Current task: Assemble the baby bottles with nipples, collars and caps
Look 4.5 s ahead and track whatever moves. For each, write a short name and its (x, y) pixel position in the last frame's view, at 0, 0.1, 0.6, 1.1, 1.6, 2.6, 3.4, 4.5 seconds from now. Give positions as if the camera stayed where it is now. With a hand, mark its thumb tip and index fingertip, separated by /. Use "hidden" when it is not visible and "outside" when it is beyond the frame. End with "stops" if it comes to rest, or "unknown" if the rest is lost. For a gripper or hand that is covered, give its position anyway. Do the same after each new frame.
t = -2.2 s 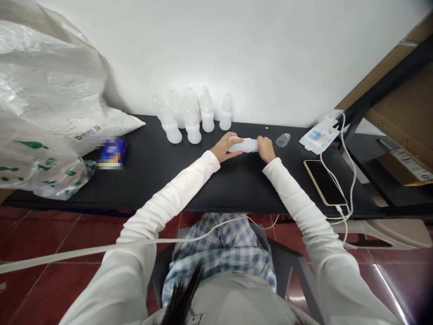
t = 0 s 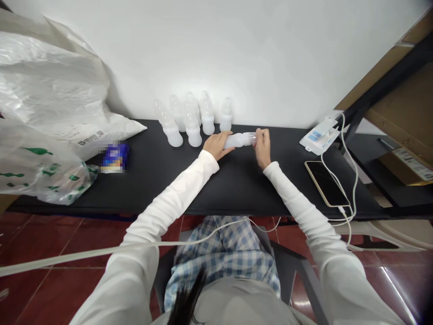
frosted baby bottle body: (233, 141) (231, 138) (218, 129) (216, 130) (215, 132) (215, 130) (232, 133) (231, 141)
white screw collar: (247, 139) (243, 132) (218, 118) (216, 120) (214, 121) (214, 120) (242, 130) (247, 142)
clear silicone nipple: (252, 138) (248, 130) hidden hidden hidden hidden (248, 129) hidden
clear dome cap: (254, 138) (250, 130) (219, 112) (216, 112) (214, 112) (215, 111) (250, 129) (254, 142)
left hand: (234, 147)/(231, 135) (231, 146)/(226, 134) (223, 137)/(213, 131) unknown
right hand: (259, 129)/(252, 133) (253, 132)/(248, 127) (237, 151)/(234, 146) (237, 152)/(234, 147) (236, 152)/(234, 147) (236, 152)/(234, 147) (263, 130)/(246, 133) (250, 134)/(252, 139)

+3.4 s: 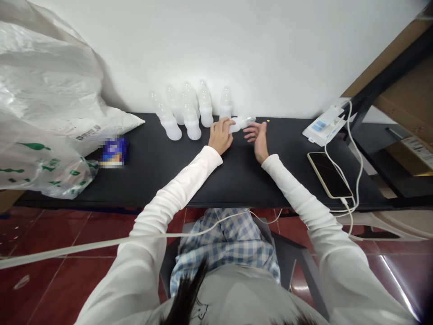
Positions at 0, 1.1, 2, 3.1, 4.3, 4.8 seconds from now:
frosted baby bottle body: (232, 125) (232, 133) (226, 131) (232, 136) (228, 132) (244, 123)
white screw collar: (242, 122) (248, 134) (240, 129) (246, 134) (256, 130) (261, 128)
clear silicone nipple: (249, 120) hidden (247, 127) (253, 135) (263, 130) (268, 130)
clear dome cap: (250, 120) (256, 134) (277, 131) (284, 128) stops
left hand: (230, 134)/(234, 123) (225, 122)/(225, 127) (217, 120)/(219, 128) (222, 121)/(224, 132) (217, 121)/(218, 130) (246, 131)/(239, 121)
right hand: (265, 121)/(247, 125) (251, 126)/(252, 131) (267, 127)/(273, 130) (242, 140)/(241, 130) (256, 133)/(253, 126) (256, 131)/(266, 123)

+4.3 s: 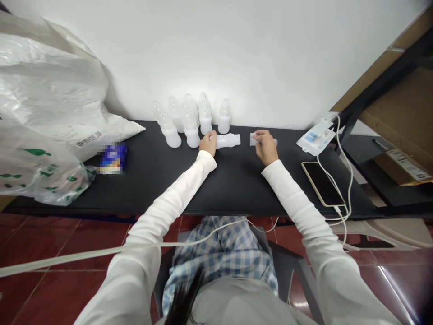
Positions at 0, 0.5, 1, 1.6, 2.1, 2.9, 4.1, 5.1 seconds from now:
frosted baby bottle body: (226, 141) (241, 132) (249, 124) stops
white screw collar: (253, 139) (257, 137) (252, 140) (245, 144) (237, 143) (240, 140) (234, 147) (234, 147)
clear silicone nipple: (259, 139) (264, 139) (260, 140) (253, 142) (257, 136) (259, 144) (258, 144) (258, 150)
frosted baby bottle body: (224, 124) (224, 124) (224, 124) (224, 124) (224, 124) (224, 124) (225, 121) (238, 141)
white screw collar: (225, 112) (225, 112) (225, 112) (225, 112) (225, 112) (225, 112) (225, 111) (255, 141)
clear dome cap: (225, 104) (225, 104) (225, 104) (225, 104) (225, 104) (225, 104) (226, 104) (262, 140)
left hand: (216, 130)/(217, 138) (243, 140)/(237, 131) (246, 133)/(242, 125) (245, 138)/(246, 139) (235, 134)/(236, 141) (240, 143)/(240, 141) (231, 126)/(220, 117) (241, 140)/(238, 136)
right hand: (253, 142)/(250, 136) (252, 140)/(262, 133) unknown

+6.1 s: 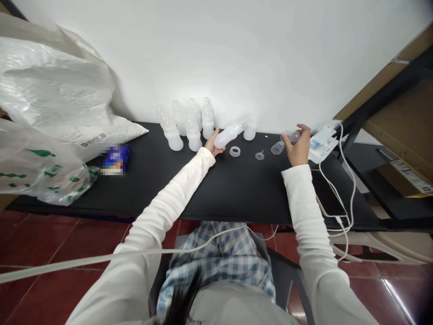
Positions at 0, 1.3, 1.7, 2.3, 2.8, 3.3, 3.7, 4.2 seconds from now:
frosted baby bottle body: hidden (246, 150) (229, 139) (232, 143) (232, 129) (242, 128) (246, 130) (246, 130)
white screw collar: hidden (263, 152) (244, 137) (248, 145) (268, 137) (279, 131) (268, 136) (248, 142)
clear silicone nipple: hidden hidden (251, 135) (254, 146) (274, 141) (285, 134) (274, 140) (254, 144)
clear dome cap: (293, 137) hidden (280, 147) stops
right hand: (282, 135)/(290, 126) (264, 144)/(258, 146) (248, 147)/(246, 145) (247, 150)/(247, 140) (267, 140)/(269, 132) (275, 137)/(284, 125) (262, 139)/(271, 134) (252, 144)/(251, 142)

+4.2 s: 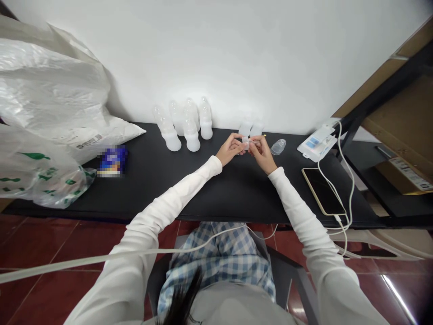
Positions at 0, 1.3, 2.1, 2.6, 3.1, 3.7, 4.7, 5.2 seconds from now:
white screw collar: (246, 143) (233, 158) stops
clear silicone nipple: (252, 144) hidden hidden hidden hidden hidden (247, 151) (247, 151)
frosted baby bottle body: (192, 141) (193, 135) (216, 144) (225, 147) (222, 150) (216, 151) (225, 130) (238, 128)
white screw collar: (190, 126) (190, 123) (233, 143) (242, 147) (238, 149) (232, 151) (267, 131) (280, 131)
clear silicone nipple: hidden hidden (240, 144) (242, 146) (245, 149) (240, 150) (274, 133) (286, 133)
clear dome cap: (189, 116) (188, 114) (242, 144) (249, 147) (246, 150) (241, 150) (275, 133) (287, 132)
left hand: (248, 144)/(243, 139) (210, 147)/(201, 133) (222, 150)/(232, 147) (227, 155)/(225, 143) (225, 155)/(224, 144) (217, 148)/(219, 144) (229, 127)/(225, 127) (243, 133)/(236, 125)
right hand: (250, 144)/(249, 142) (237, 153)/(234, 146) (246, 139)/(241, 141) (248, 136)/(252, 148) (238, 146)/(242, 147) (233, 158)/(235, 145) (263, 133)/(275, 123) (276, 129)/(288, 123)

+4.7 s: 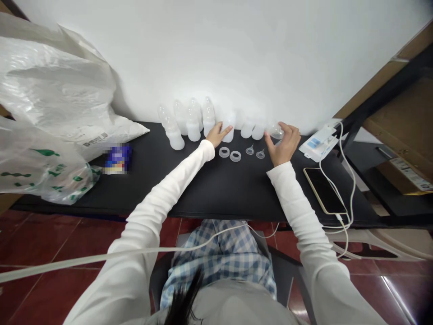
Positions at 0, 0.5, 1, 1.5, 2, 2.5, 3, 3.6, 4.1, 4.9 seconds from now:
frosted baby bottle body: (228, 129) (240, 128) (244, 127) stops
white screw collar: (269, 131) (282, 131) (275, 136) (249, 145) (236, 144) (227, 135) (236, 140) (239, 148) (214, 149) (215, 152)
clear silicone nipple: (276, 133) (288, 132) (280, 136) (257, 145) (241, 146) (235, 135) (244, 142) (245, 149) (252, 155) (248, 159)
clear dome cap: (277, 133) (290, 132) (281, 136) (259, 145) (245, 147) (286, 137) (284, 143) stops
left hand: (232, 126)/(228, 127) (245, 133)/(238, 124) (247, 131)/(245, 127) (249, 141)/(243, 148) (237, 136)/(230, 143) (227, 127)/(224, 135) (236, 134)/(229, 139) (243, 141)/(239, 144) (216, 146)/(209, 143) (185, 144)/(167, 137)
right hand: (265, 132)/(277, 123) (279, 128)/(290, 123) (273, 130)/(278, 131) (252, 138)/(256, 145) (238, 152)/(237, 144) (280, 134)/(284, 125) (259, 139)/(260, 132) (240, 150)/(242, 148) (252, 155)/(248, 152) (251, 151)/(245, 150)

